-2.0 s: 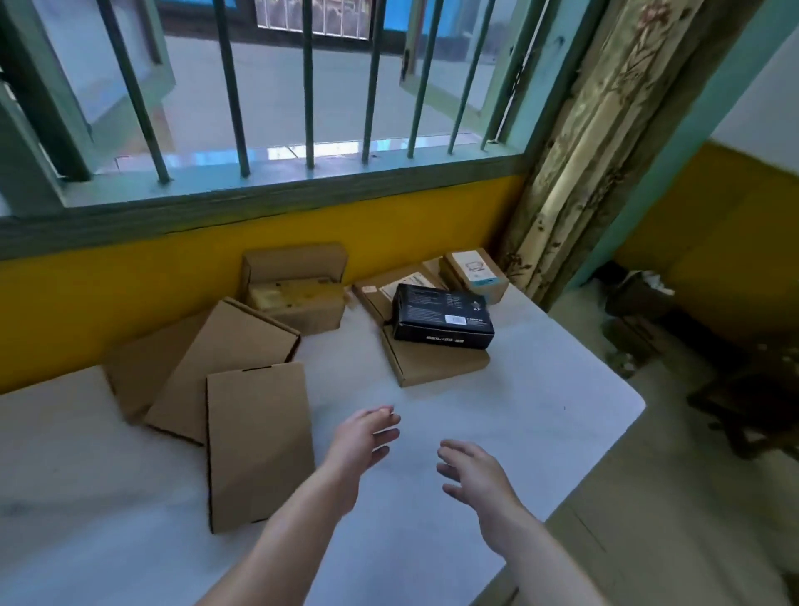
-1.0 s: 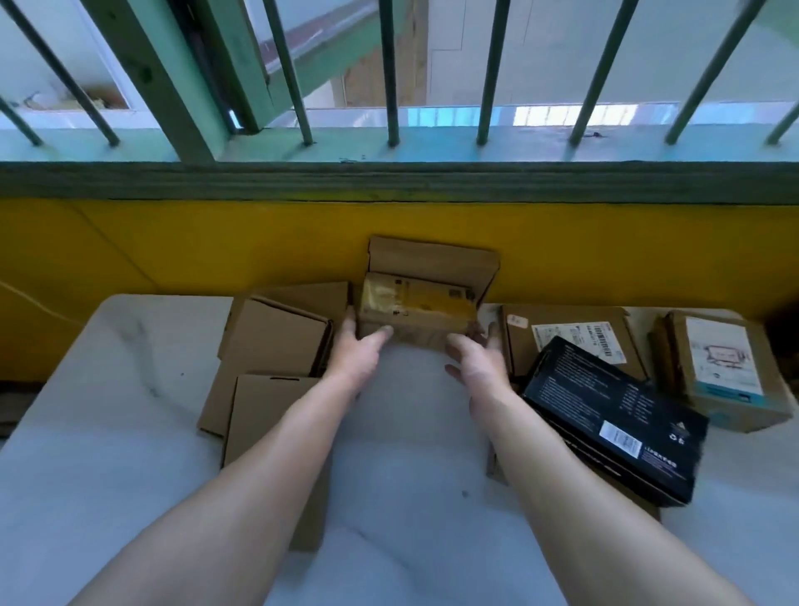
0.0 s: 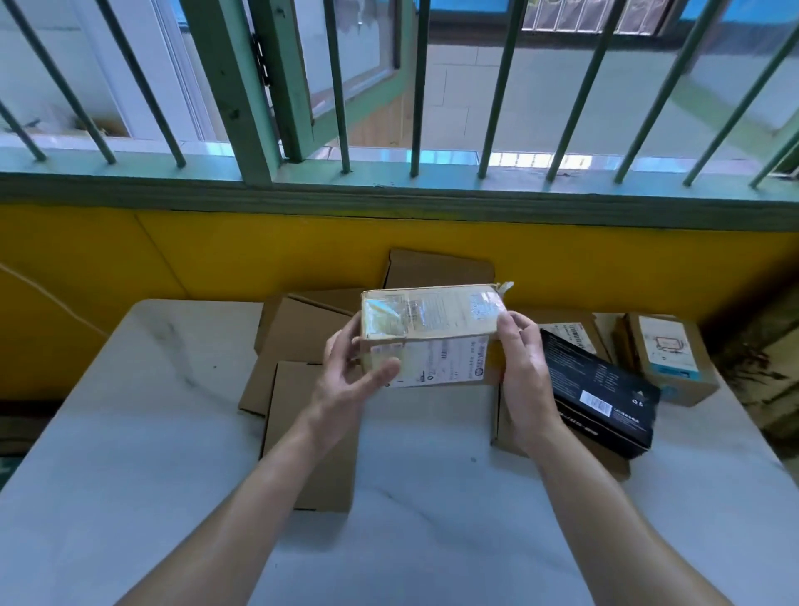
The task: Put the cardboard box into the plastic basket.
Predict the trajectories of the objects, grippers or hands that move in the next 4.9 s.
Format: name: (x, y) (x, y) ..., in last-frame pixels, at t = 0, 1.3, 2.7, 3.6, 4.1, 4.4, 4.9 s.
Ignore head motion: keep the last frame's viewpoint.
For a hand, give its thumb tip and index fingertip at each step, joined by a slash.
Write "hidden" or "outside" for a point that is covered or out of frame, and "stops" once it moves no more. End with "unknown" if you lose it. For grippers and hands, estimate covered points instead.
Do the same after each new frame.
cardboard box with yellow tape: (432, 334) (410, 376) outside outside outside outside outside
left hand: (397, 362)/(375, 310) (237, 376)/(296, 329) outside outside outside outside outside
right hand: (499, 317)/(491, 312) (500, 333)/(479, 310) outside outside outside outside outside

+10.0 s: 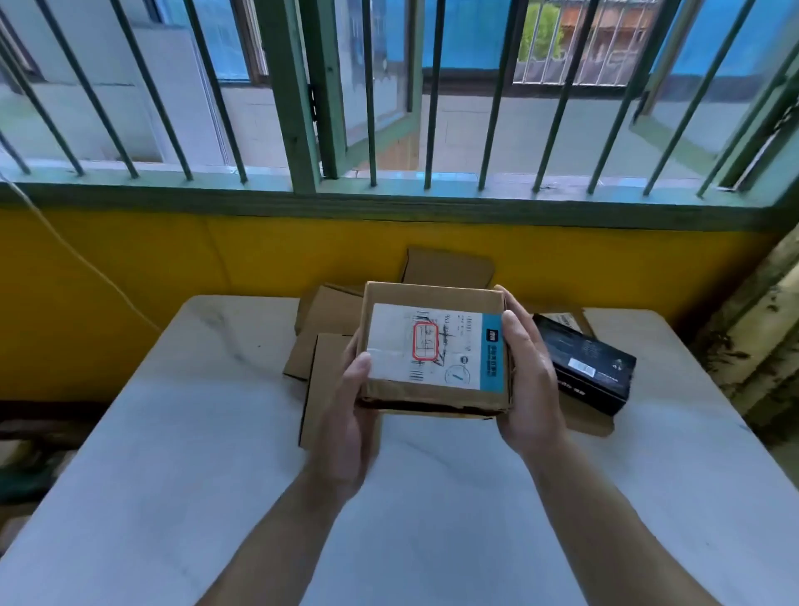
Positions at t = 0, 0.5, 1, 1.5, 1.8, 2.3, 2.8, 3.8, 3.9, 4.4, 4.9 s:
cardboard box with white and blue label: (434, 349) (465, 358) (210, 460) outside outside outside outside (60, 454) (53, 452) (36, 453) (36, 453)
left hand: (374, 355)/(397, 330) (397, 379)/(407, 333) (97, 512)/(148, 459) outside outside outside outside (40, 464)/(48, 458) (34, 463)/(40, 456) outside outside
right hand: (503, 317)/(490, 293) (546, 315)/(513, 279) (277, 394)/(260, 372) outside outside outside outside (71, 464)/(76, 459) (70, 461)/(65, 455) (16, 435)/(37, 429) outside

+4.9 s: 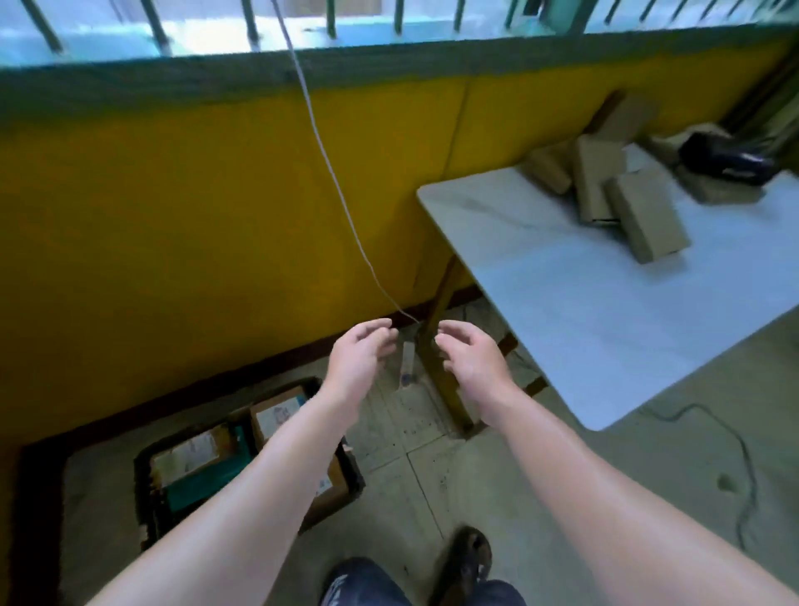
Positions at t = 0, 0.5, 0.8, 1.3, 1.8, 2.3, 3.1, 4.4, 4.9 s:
black box: (728, 159) (728, 159) (728, 159) (728, 159) (728, 159) (740, 154) (770, 134) outside outside
left hand: (384, 326)/(394, 318) (732, 304)/(738, 301) outside outside outside (741, 144)/(707, 146) (766, 139)/(774, 103) outside outside
right hand: (439, 331)/(437, 317) (766, 331)/(752, 317) outside outside outside (785, 161)/(782, 162) outside/(788, 128) outside outside

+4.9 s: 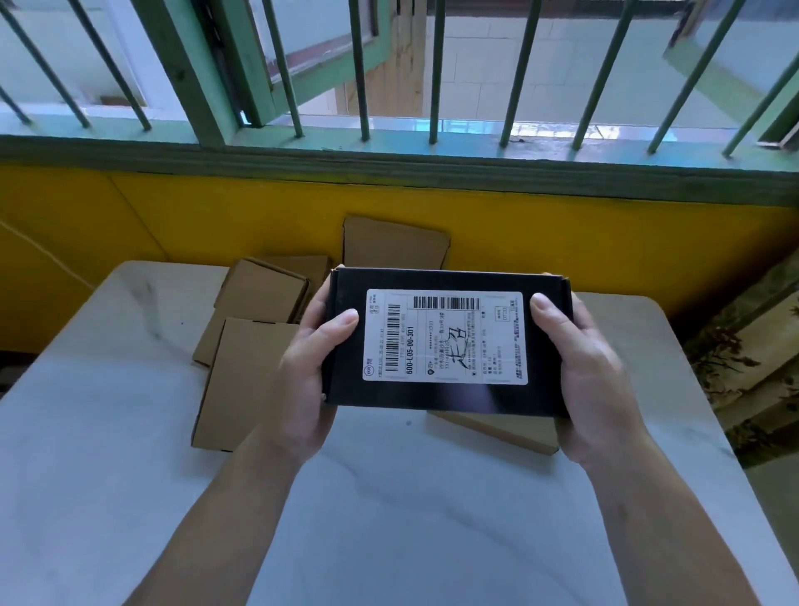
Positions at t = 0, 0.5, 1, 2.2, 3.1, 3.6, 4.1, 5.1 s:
black box: (447, 341) (143, 460) outside outside outside outside outside hidden
left hand: (356, 317)/(363, 281) (16, 487)/(42, 458) outside outside outside outside outside outside
right hand: (534, 298)/(524, 281) (202, 394)/(220, 363) outside outside outside outside outside outside

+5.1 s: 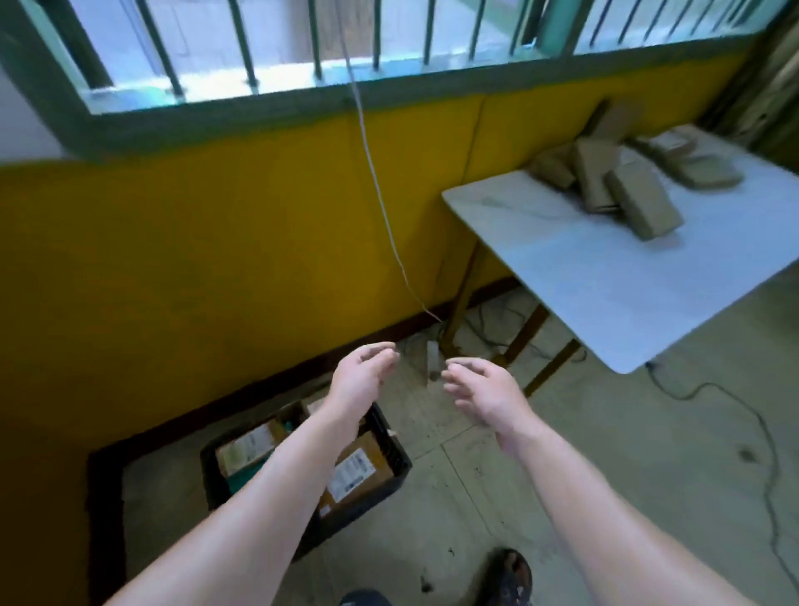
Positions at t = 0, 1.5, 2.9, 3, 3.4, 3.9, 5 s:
flat brown cardboard mailer box: (643, 200) (691, 178) (783, 117) (798, 108) outside outside (765, 370)
left hand: (394, 348)/(400, 343) (648, 202)/(616, 209) (710, 127)/(683, 126) (735, 117)/(707, 111) (778, 94)/(759, 75) (766, 114)/(744, 103) (700, 429)/(636, 473)
right hand: (451, 362)/(444, 360) (750, 195)/(745, 197) (749, 118)/(713, 134) (761, 104)/(726, 119) outside/(759, 77) (789, 79)/(753, 94) (673, 371)/(599, 333)

